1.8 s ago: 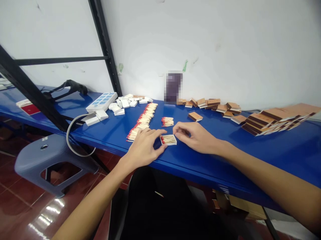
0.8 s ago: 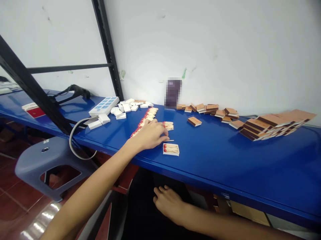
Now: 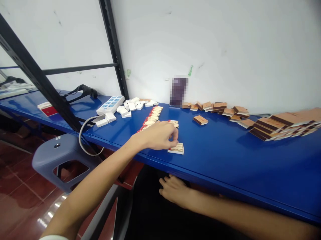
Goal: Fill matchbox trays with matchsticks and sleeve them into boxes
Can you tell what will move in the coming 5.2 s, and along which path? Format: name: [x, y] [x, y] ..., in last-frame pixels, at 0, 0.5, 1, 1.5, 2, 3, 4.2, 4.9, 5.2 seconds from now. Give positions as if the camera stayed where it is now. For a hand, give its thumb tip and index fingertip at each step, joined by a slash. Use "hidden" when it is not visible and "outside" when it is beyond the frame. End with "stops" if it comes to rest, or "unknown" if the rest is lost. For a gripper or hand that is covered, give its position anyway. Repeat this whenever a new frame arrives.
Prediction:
white matchbox tray: [176, 149] [176, 147] [177, 146] [177, 146] [177, 145] [176, 146] [175, 143] stops
small bunch of matchsticks: hidden hidden hidden hidden [173, 128] [175, 130] [176, 135] [176, 140] [175, 142]
left hand: [173, 141]/[172, 144] [173, 152]/[179, 136] [175, 152]/[176, 135] [175, 151]/[176, 139] [175, 151]/[176, 142] [175, 151]/[176, 142] [173, 148]/[173, 140] [173, 147]/[174, 137] [174, 147]/[177, 143]
right hand: [175, 197]/[166, 193] [178, 176]/[180, 177] [174, 129]/[177, 135] [177, 127]/[176, 129] [178, 126]/[179, 129] [178, 127]/[179, 130] [181, 136]/[180, 137] [181, 139]/[184, 144] [178, 141]/[182, 145]

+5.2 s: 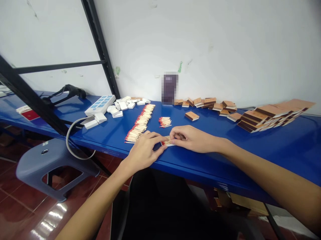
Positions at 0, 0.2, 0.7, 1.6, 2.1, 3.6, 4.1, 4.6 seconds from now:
brown matchbox sleeve: [192, 116] [189, 119] [180, 128] [173, 140] [166, 146] [256, 111] hidden hidden
left hand: [167, 146]/[170, 141] [167, 146]/[169, 141] [165, 144]/[167, 140] [169, 149]/[168, 135] [174, 160]/[168, 134] [166, 143]/[170, 139] unknown
right hand: [170, 139]/[174, 143] [179, 123]/[180, 124] [182, 132]/[183, 129] [177, 145]/[172, 139] [174, 152]/[163, 146] [252, 114]/[253, 112] [210, 104]/[205, 94] [208, 104]/[205, 101]

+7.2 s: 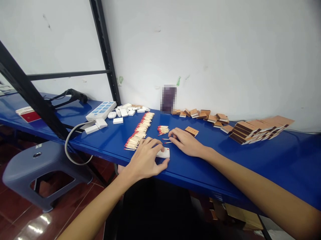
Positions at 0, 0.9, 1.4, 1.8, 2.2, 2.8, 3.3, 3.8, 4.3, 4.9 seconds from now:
left hand: [167, 159]/[164, 154] [167, 155]/[170, 153] [166, 154]/[170, 145] [166, 155]/[168, 132] [167, 155]/[166, 131] [171, 158]/[166, 146] [174, 162]/[162, 152] [167, 149]/[158, 150] [162, 145]/[159, 150] [157, 156]/[164, 152]
right hand: [170, 137]/[170, 139] [171, 137]/[168, 139] [170, 137]/[168, 138] [172, 137]/[167, 138] [173, 137]/[167, 138] [169, 140]/[164, 141] [160, 137]/[161, 140] [177, 137]/[173, 140] [168, 139]/[164, 141] [170, 142]/[169, 144]

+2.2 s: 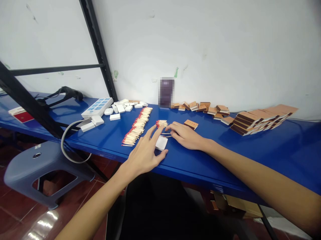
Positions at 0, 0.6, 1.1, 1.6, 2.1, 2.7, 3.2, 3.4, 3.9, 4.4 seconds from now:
white matchbox tray: [161, 143] [163, 147] [162, 151] [162, 149] [162, 151] [161, 150] [167, 150] [168, 150] [161, 142] [165, 143]
red-tipped matchstick: [167, 137] [167, 137] [167, 137] [167, 137] [167, 137] [166, 139] [168, 139] [168, 138] [162, 144] hidden
left hand: [166, 150]/[164, 125] [170, 153]/[164, 141] [173, 156]/[160, 147] [165, 144]/[156, 146] [159, 140]/[157, 145] [155, 152]/[162, 146] [163, 153]/[170, 142] [167, 154]/[166, 145] [161, 147]/[160, 140] [163, 147]/[162, 139]
right hand: [171, 132]/[166, 133] [168, 134]/[162, 136] [158, 132]/[159, 135] [176, 132]/[171, 134] [166, 134]/[162, 136] [168, 136]/[168, 139] [171, 137]/[172, 140] [171, 135]/[173, 140] [164, 143]/[165, 146] [169, 132]/[170, 133]

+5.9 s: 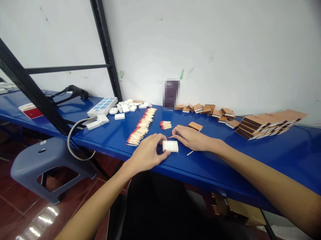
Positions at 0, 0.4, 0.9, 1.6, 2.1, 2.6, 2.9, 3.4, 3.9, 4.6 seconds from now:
white matchbox tray: [171, 146] [166, 141] [166, 141] [169, 142] [169, 143] [169, 143] [169, 144] [169, 143] [165, 143] [172, 147]
small bunch of matchsticks: hidden hidden hidden hidden hidden hidden [167, 128] [169, 133] [166, 143] hidden
left hand: [169, 152]/[168, 144] [164, 146]/[164, 139] [165, 146]/[164, 139] [167, 148]/[165, 140] [167, 149]/[166, 140] [168, 149]/[166, 141] [168, 149]/[166, 140] [168, 148]/[166, 140] [167, 147]/[164, 140] [171, 152]/[168, 145]
right hand: [174, 135]/[175, 138] [170, 138]/[171, 140] [171, 140]/[170, 142] [174, 135]/[179, 140] [169, 133]/[164, 134] [168, 128]/[167, 130] [168, 129]/[166, 130] [169, 131]/[171, 135] [168, 139]/[169, 143] [170, 128]/[172, 132]

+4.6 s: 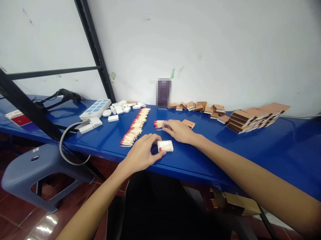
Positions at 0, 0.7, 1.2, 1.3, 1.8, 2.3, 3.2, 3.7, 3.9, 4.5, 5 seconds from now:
white matchbox tray: [166, 146] [166, 146] [166, 147] [166, 146] [166, 146] [161, 141] stops
small bunch of matchsticks: hidden hidden hidden [161, 128] [162, 131] [164, 129] [160, 142] stops
left hand: [165, 151]/[162, 144] [165, 152]/[162, 145] [165, 152]/[162, 145] [165, 152]/[162, 145] [166, 152]/[162, 145] [159, 146]/[157, 138] stops
right hand: [163, 128]/[165, 132] [164, 128]/[159, 129] [164, 129]/[160, 129] [164, 128]/[160, 128] [164, 129]/[164, 131] [167, 128]/[168, 131] [165, 146]/[167, 146] [164, 142]/[164, 145] [163, 142]/[161, 144] [170, 145]/[168, 148] [167, 147]/[166, 147]

